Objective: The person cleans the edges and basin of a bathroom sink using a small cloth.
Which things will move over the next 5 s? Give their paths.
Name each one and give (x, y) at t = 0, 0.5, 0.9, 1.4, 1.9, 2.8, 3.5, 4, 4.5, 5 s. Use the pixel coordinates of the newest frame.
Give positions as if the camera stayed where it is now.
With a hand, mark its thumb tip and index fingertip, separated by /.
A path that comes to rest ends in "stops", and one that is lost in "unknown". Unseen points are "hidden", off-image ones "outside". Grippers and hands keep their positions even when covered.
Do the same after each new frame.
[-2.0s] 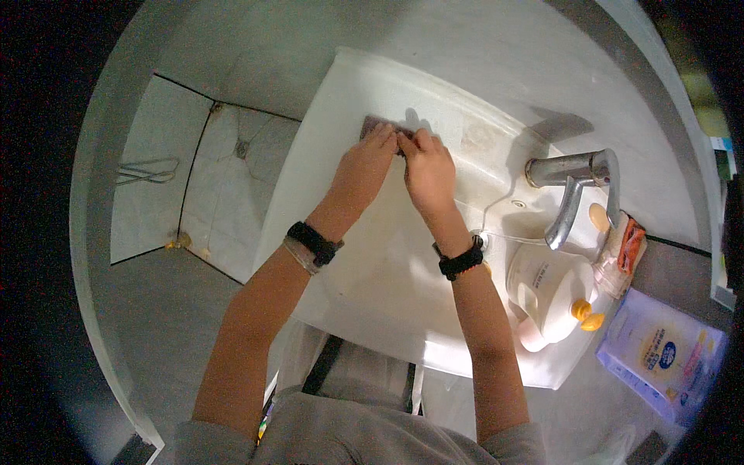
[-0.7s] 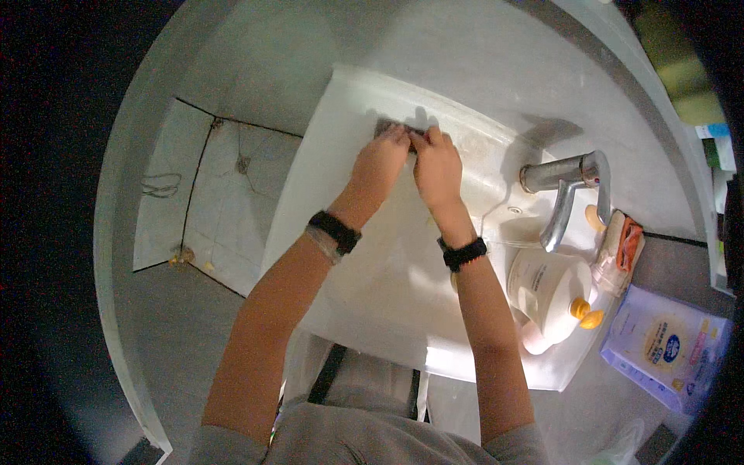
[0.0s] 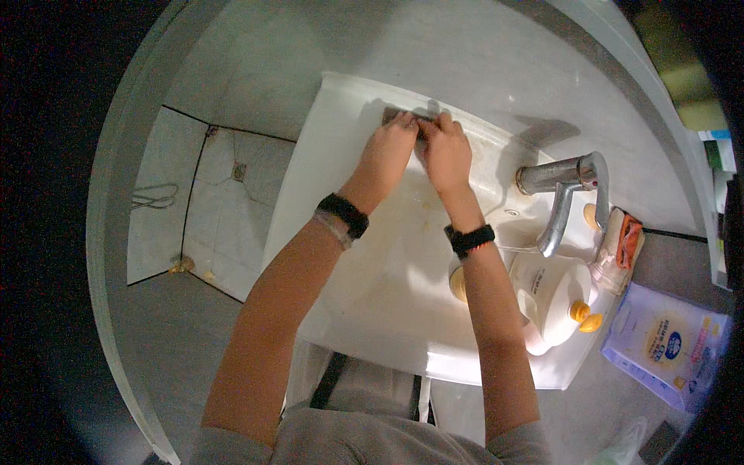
small gray-brown cloth: (408, 120) (416, 151) (434, 125) (439, 130) (422, 114) (467, 132) (464, 141) (475, 141) (481, 142) (465, 172)
left hand: (408, 135)/(412, 125) (411, 171)/(417, 156) (431, 143)/(434, 134) (432, 150)/(440, 137) (414, 127)/(417, 124) (464, 148)/(465, 141) (457, 156)/(461, 148) (463, 157)/(467, 148) (470, 157)/(476, 147) (454, 186)/(460, 179)
right hand: (424, 136)/(422, 126) (438, 173)/(430, 157) (451, 144)/(447, 131) (455, 150)/(452, 139) (432, 126)/(431, 118) (476, 149)/(478, 142) (473, 157)/(473, 148) (477, 156)/(480, 150) (484, 156)/(486, 151) (472, 193)/(472, 183)

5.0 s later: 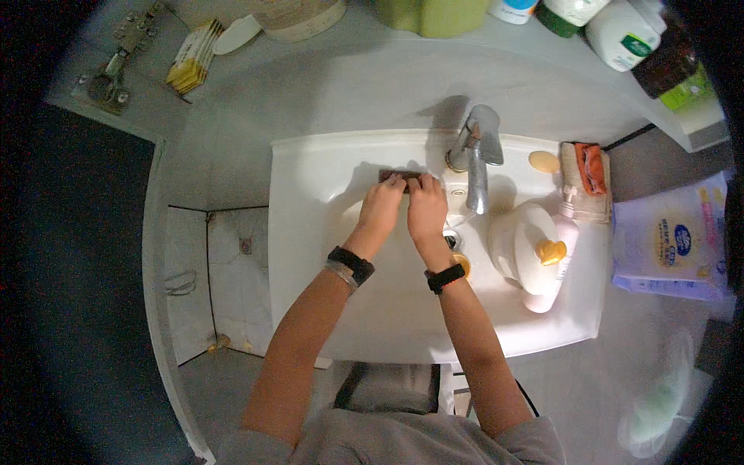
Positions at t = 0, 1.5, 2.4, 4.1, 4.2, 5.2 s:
small gray-brown cloth: (402, 178) (446, 218) (440, 220) (450, 220) (450, 221) (438, 220)
left hand: (397, 193)/(400, 185) (423, 211)/(429, 207) (434, 226)/(438, 211) (444, 223)/(446, 209) (443, 223)/(446, 209) (418, 217)/(419, 210)
right hand: (415, 193)/(413, 185) (465, 234)/(465, 227) (455, 223)/(455, 211) (462, 220)/(464, 212) stops

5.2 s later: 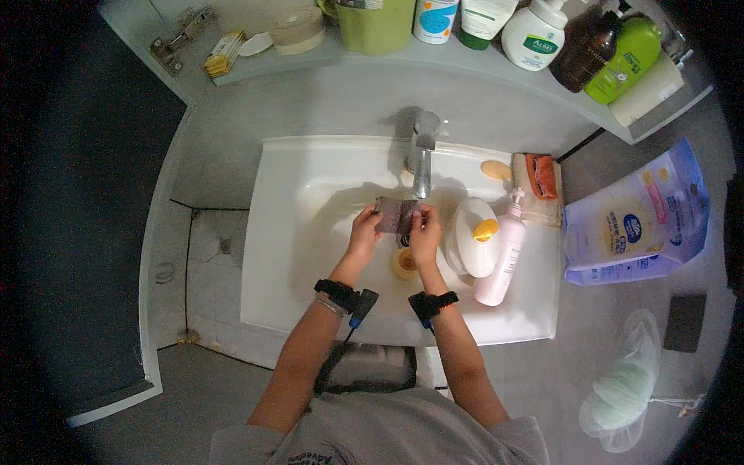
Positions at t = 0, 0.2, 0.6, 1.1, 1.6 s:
small gray-brown cloth: (396, 215) (385, 220) (355, 232) (350, 229) (353, 225)
left hand: (379, 211)/(382, 207) (372, 206)/(382, 211) (354, 216)/(356, 219) (343, 216)/(352, 227) (342, 211)/(349, 218)
right hand: (416, 213)/(417, 209) (387, 222)/(388, 216) (389, 228)/(388, 225) (382, 230)/(381, 227) (371, 235)/(371, 229)

